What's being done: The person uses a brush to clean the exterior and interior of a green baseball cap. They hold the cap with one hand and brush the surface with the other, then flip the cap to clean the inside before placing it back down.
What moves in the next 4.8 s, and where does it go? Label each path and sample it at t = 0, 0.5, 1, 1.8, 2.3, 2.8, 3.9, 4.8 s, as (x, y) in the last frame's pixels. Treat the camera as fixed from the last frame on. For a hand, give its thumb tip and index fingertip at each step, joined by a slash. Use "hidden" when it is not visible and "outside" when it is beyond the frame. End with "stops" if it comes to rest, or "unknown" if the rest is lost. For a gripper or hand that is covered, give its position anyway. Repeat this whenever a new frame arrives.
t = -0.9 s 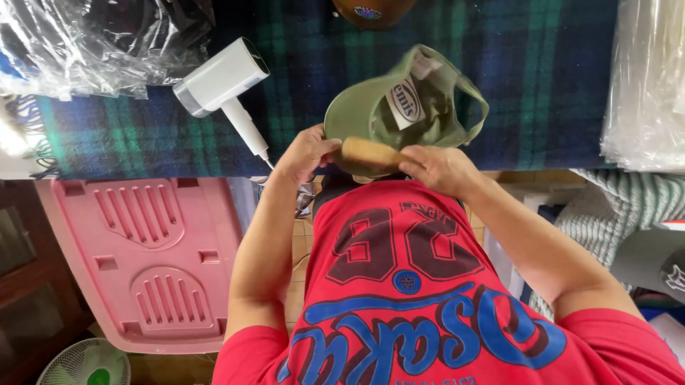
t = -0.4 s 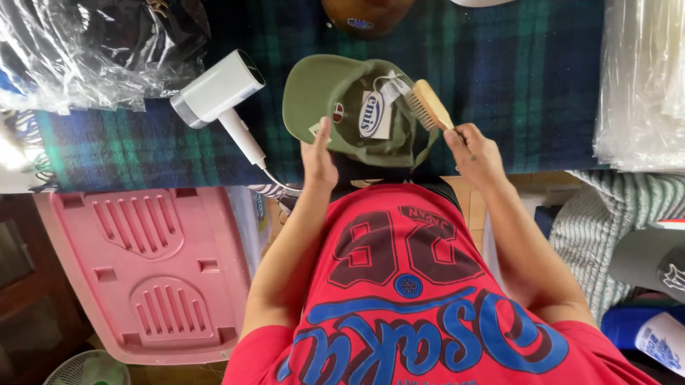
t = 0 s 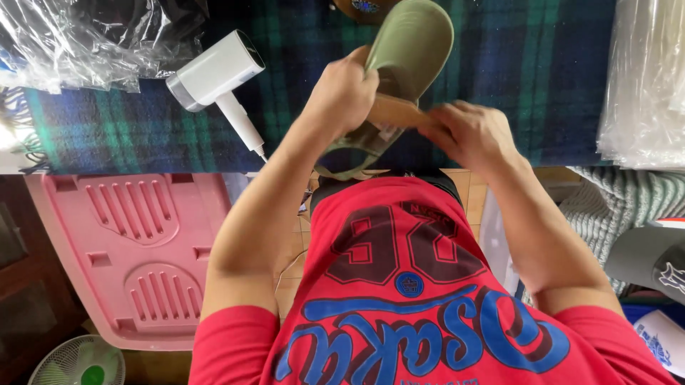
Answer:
green baseball cap: (394, 81) (400, 73) (404, 57) (396, 64) (393, 68) (393, 48) (391, 92) (394, 91)
wooden brush: (405, 114) (400, 104) (389, 130) (455, 97) (410, 77) (424, 103) (410, 101) (388, 114)
left hand: (370, 70)/(374, 78) (390, 34)/(391, 30) (386, 27)/(392, 16) (376, 46)/(384, 30) (378, 36)/(382, 26) (356, 40)/(357, 34) (355, 136)/(348, 129) (354, 133)/(346, 127)
right hand: (427, 126)/(434, 116) (409, 123)/(411, 121) (402, 138)/(414, 136) (471, 108)/(481, 101) (419, 101)/(426, 104) (443, 127)/(452, 129) (416, 123)/(425, 120) (409, 130)/(420, 130)

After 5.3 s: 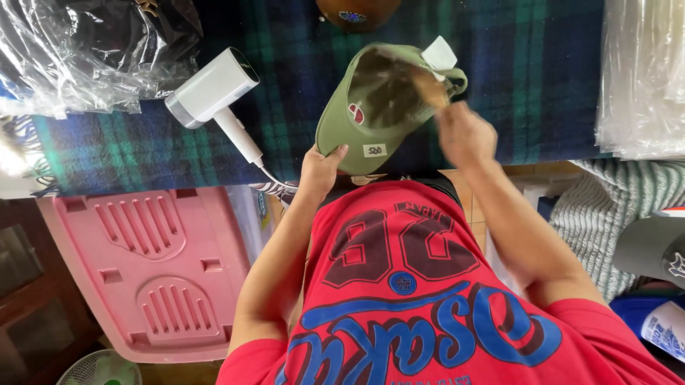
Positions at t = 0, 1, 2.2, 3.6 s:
green baseball cap: (383, 107) (369, 126) (406, 75) (376, 80)
wooden brush: (435, 94) (467, 98) (401, 105) (493, 60)
left hand: (346, 142)/(340, 136) (335, 150)/(330, 138) (396, 24)/(396, 15) (337, 131)/(323, 127)
right hand: (432, 121)/(445, 122) (443, 142)/(463, 128) (409, 128)/(409, 105) (491, 76)/(490, 79)

